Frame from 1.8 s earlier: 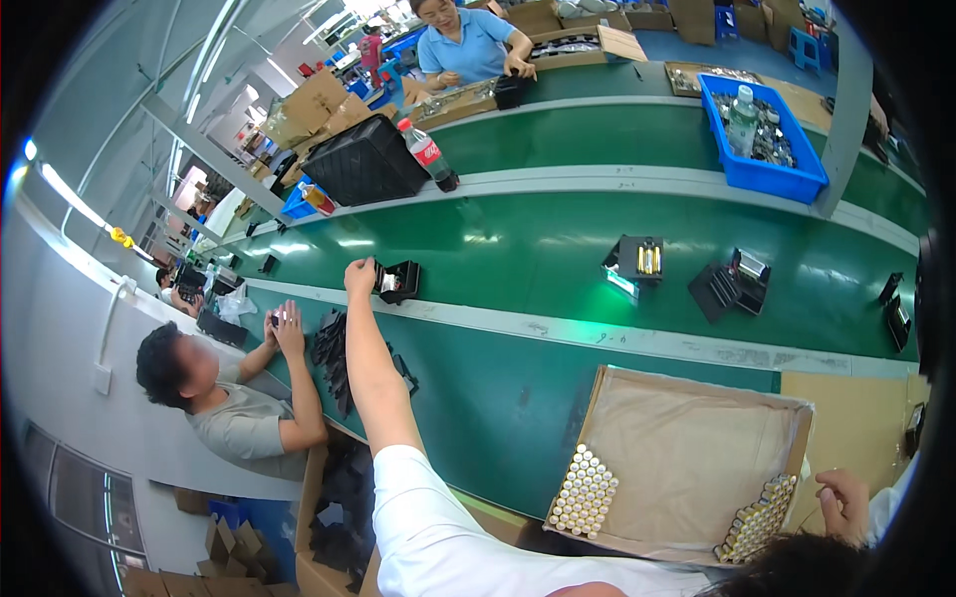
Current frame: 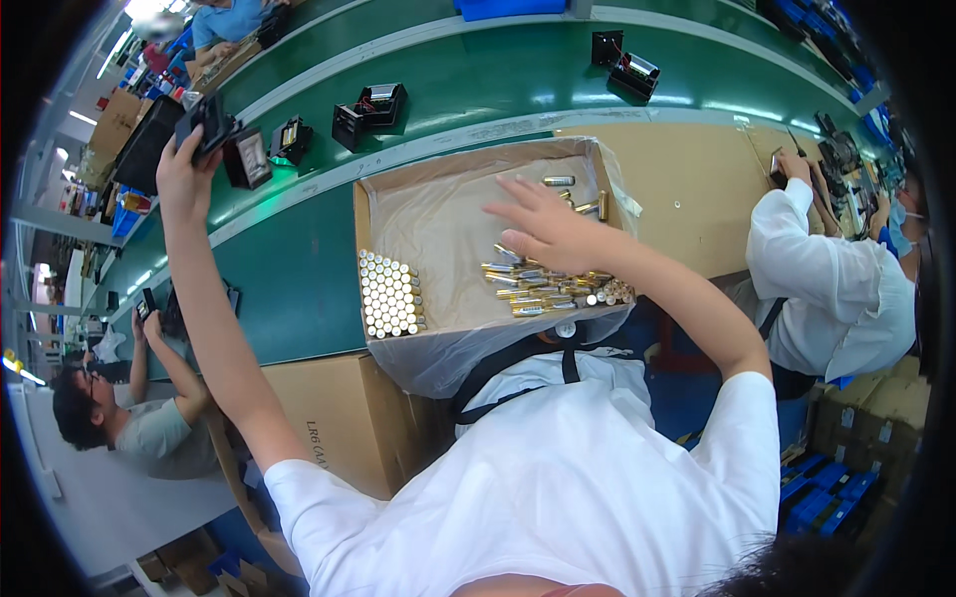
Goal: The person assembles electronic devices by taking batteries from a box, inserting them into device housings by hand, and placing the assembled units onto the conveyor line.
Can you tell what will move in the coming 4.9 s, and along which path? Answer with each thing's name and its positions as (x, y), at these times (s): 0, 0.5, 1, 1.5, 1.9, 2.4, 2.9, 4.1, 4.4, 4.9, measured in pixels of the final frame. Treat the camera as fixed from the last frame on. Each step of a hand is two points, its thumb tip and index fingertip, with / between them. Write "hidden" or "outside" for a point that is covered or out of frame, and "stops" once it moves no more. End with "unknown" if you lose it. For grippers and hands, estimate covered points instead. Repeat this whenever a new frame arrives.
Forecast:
black device housing: (227, 142) (372, 95) (412, 86) (347, 88) (307, 92) (295, 105) (285, 102) (235, 142) stops
black device housing: (369, 113) (369, 113) (369, 113) (369, 113) (369, 113) (369, 113) (369, 113) (207, 198) (205, 182) (230, 98)
black device housing: (626, 66) (626, 66) (626, 66) (626, 66) (626, 66) (626, 66) (626, 66) (362, 92) (379, 97) (511, 94)
handful of gold AA batteries: hidden hidden (541, 218) (392, 44) (354, 68) (354, 84) (347, 83) (279, 139) (279, 139) hidden
left hand: (194, 132)/(196, 124) (375, 45)/(366, 40) (432, 68)/(412, 54) (375, 62)/(370, 59) (354, 75)/(350, 76) (358, 82)/(347, 75) (359, 89)/(332, 74) (196, 204)/(193, 210) (190, 182)/(188, 184) (216, 101)/(215, 101)
right hand: (513, 236)/(495, 206) (566, 245)/(559, 223) (546, 239)/(554, 228) (387, 55)/(404, 60) (358, 80)/(369, 78) (364, 92)/(358, 78) (347, 68)/(346, 51) (407, 121)/(412, 112) (429, 126)/(437, 121) (566, 118)/(569, 115)

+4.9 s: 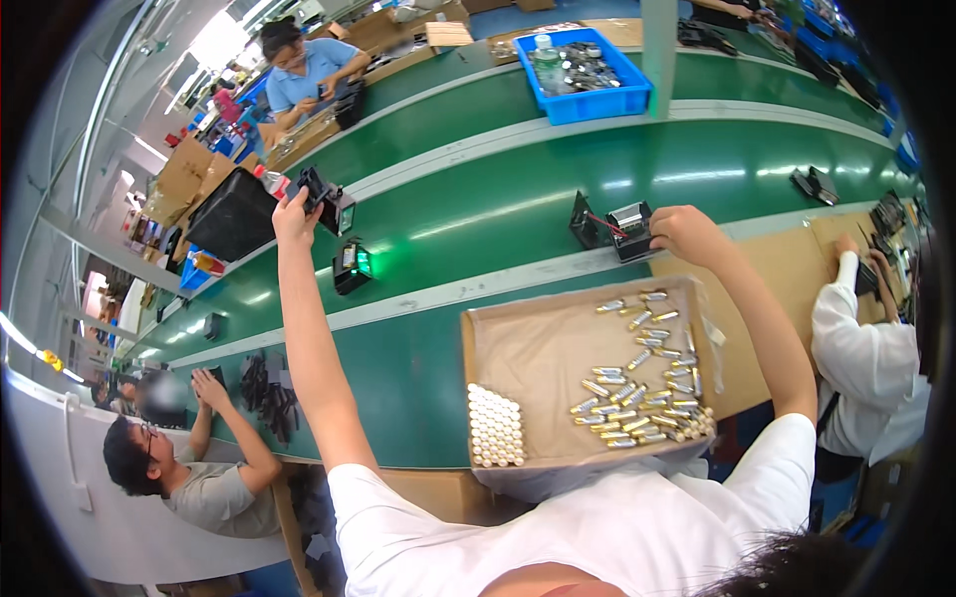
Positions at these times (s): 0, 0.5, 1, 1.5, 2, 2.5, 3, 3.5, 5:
black device housing: (324, 201) (533, 190) (582, 197) (597, 194) (594, 190) (588, 191) (587, 188) (556, 193) (547, 189)
black device housing: (612, 227) (700, 249) (619, 271) stops
handful of gold AA batteries: hidden hidden hidden hidden hidden (595, 313) (573, 229) (549, 170) (546, 181)
left hand: (301, 191)/(299, 190) (501, 164)/(493, 158) (570, 161)/(553, 153) (598, 182)/(581, 171) (598, 181)/(583, 171) (595, 180)/(579, 171) (587, 176)/(577, 167) (559, 164)/(550, 165) (579, 183)/(546, 155)
right hand: (658, 244)/(660, 239) (713, 278)/(709, 268) (658, 335)/(648, 317) (655, 340)/(646, 316) (647, 335)/(632, 303) (632, 319)/(616, 304) (606, 235)/(597, 229) (576, 167)/(578, 159) (566, 148)/(562, 146)

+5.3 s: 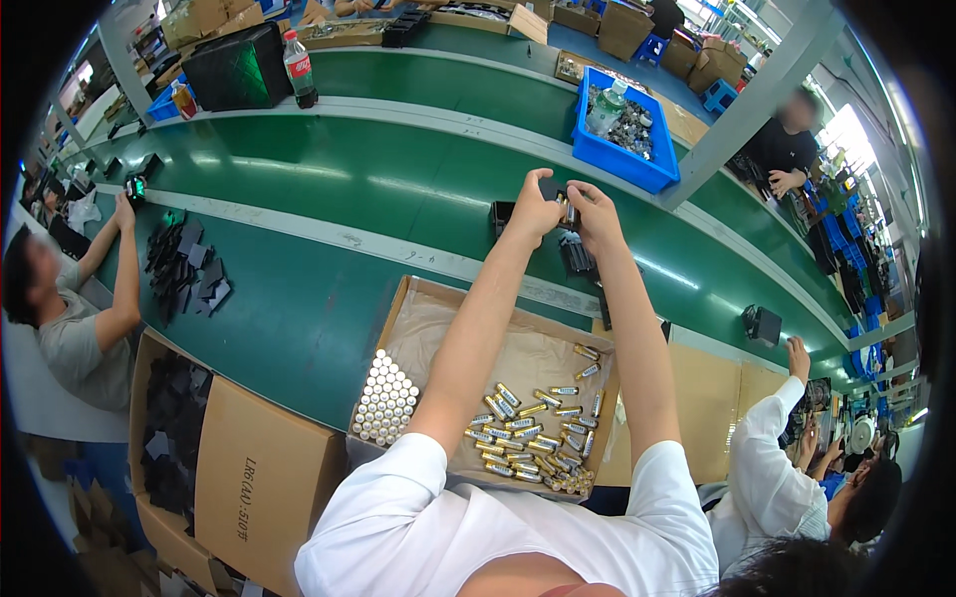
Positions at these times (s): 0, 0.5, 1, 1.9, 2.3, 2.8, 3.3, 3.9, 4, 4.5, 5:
black device housing: (550, 207) (546, 211) (489, 222) (275, 183) stops
black device housing: (577, 254) (577, 254) (566, 252) (560, 240) (588, 247) (583, 246) (563, 233) (525, 220) (523, 214) (506, 213) (513, 213)
handful of gold AA batteries: (568, 212) (552, 201) (480, 187) (266, 174) stops
handful of gold AA batteries: hidden hidden hidden (582, 354) (580, 362) (561, 373) (557, 351) (518, 180) (519, 171) (490, 210) (516, 211)
left hand: (560, 212)/(548, 176) (539, 201)/(531, 170) (522, 181)/(512, 153) (573, 196)/(559, 181) (593, 216)/(580, 197) (583, 222)/(572, 202) (566, 215)/(561, 190) (551, 192)/(544, 182) (547, 187)/(540, 181) (544, 185)/(525, 174) (564, 199)/(540, 170)
right hand: (571, 188)/(566, 184) (558, 193)/(558, 187) (542, 246)/(542, 203) (599, 375)/(603, 364) (584, 367)/(594, 356) (566, 381)/(572, 357) (564, 342)/(563, 326) (558, 178)/(558, 167) (563, 175)/(564, 165) (561, 209)/(559, 194) (567, 211)/(561, 199)

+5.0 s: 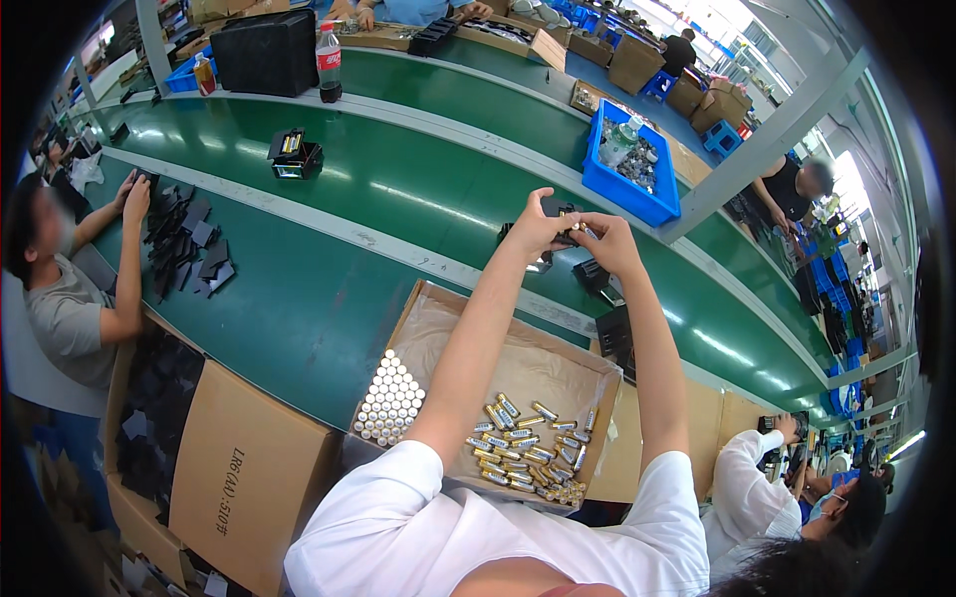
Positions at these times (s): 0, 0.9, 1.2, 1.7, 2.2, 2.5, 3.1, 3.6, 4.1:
black device housing: (550, 230) (539, 211) (519, 206) (454, 208) (427, 200) (222, 146) stops
black device housing: (595, 279) (595, 279) (595, 279) (521, 247) (556, 238) (574, 250) (574, 255) (587, 255) (576, 270)
handful of gold AA batteries: (577, 227) (548, 200) (531, 203) (417, 168) (286, 143) (218, 137) stops
left hand: (576, 224)/(554, 194) (547, 214)/(530, 181) (529, 208)/(510, 177) (487, 203)/(471, 171) (466, 198)/(449, 169) (490, 185)/(476, 163) (542, 227)/(534, 224) (543, 218)/(529, 196) (552, 214)/(548, 206)
right hand: (578, 236)/(573, 224) (552, 191)/(553, 185) (541, 192)/(537, 191) (503, 233)/(511, 222) (542, 233)/(546, 216) (557, 234)/(562, 217) (554, 241)/(560, 217) (575, 231)/(578, 218) (547, 345)/(548, 328)

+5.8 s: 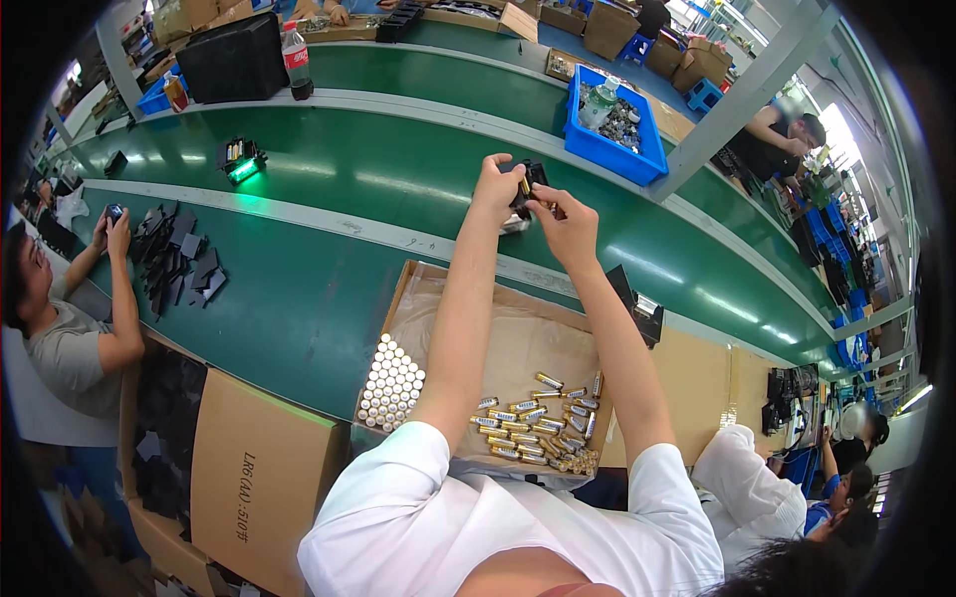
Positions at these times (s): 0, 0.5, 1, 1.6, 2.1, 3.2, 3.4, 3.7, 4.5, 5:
black device housing: (636, 307) (636, 307) (636, 307) (636, 307) hidden (625, 308) (614, 288) (596, 264) (556, 244) (538, 237)
black device housing: (523, 194) (532, 201) (521, 198) (524, 197) (523, 197) (469, 203) (460, 201) stops
handful of gold AA batteries: hidden hidden hidden hidden hidden hidden hidden hidden (549, 346) (546, 370)
left hand: (519, 172)/(504, 157) (553, 202)/(516, 152) (542, 201)/(500, 147) (548, 209)/(522, 149) (546, 209)/(525, 153) (536, 171)/(519, 147) (582, 214)/(577, 193) (590, 236)/(585, 228) (565, 211)/(558, 211) (555, 203)/(546, 201)
right hand: (534, 204)/(538, 193) (542, 216)/(545, 191) (549, 203)/(551, 177) (550, 174)/(551, 169) (549, 175)/(554, 168) (625, 282)/(626, 262) (617, 260)/(613, 238) (618, 289)/(616, 263) (561, 359)/(562, 354) (557, 383)/(552, 360)

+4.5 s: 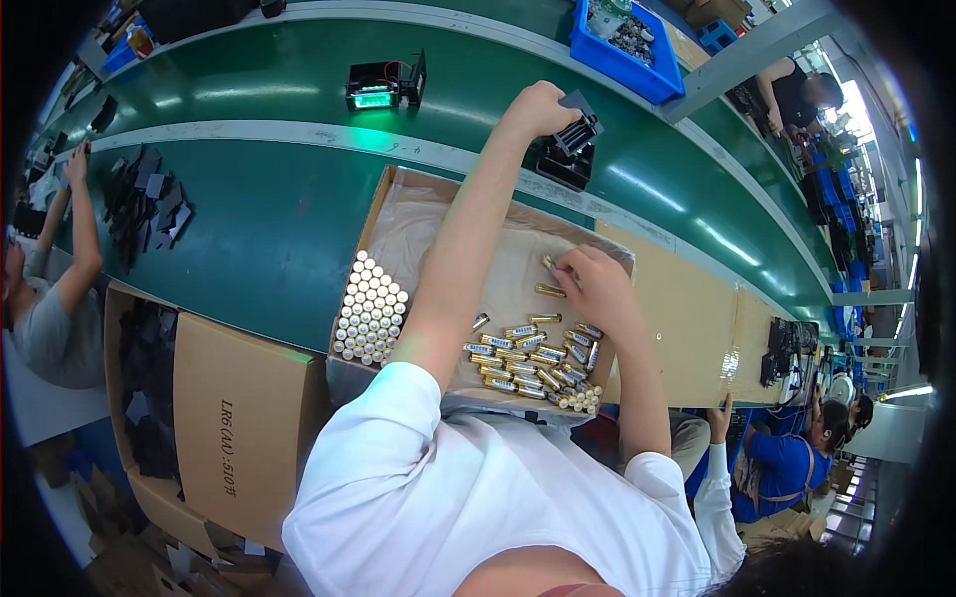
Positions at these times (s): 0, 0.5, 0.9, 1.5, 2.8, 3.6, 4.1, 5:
black device housing: (569, 142) (552, 133) (560, 112) (559, 120) (565, 129) (564, 120) (566, 132) (509, 125)
handful of gold AA batteries: (551, 264) (548, 291) (536, 303) (543, 272) (608, 119) (599, 117) (587, 130) hidden
left hand: (572, 118)/(563, 118) (561, 108)/(551, 107) (559, 88)/(554, 77) (565, 96)/(559, 84) (570, 99)/(558, 87) (582, 120)/(563, 80) (581, 125)/(580, 100) (561, 113)/(551, 94)
right hand: (564, 280)/(565, 273) (558, 306)/(554, 280) (545, 312)/(543, 287) (547, 279)/(543, 257) (599, 122)/(596, 109) (607, 118)/(603, 103) (600, 120)/(591, 110) (591, 163)/(597, 139)

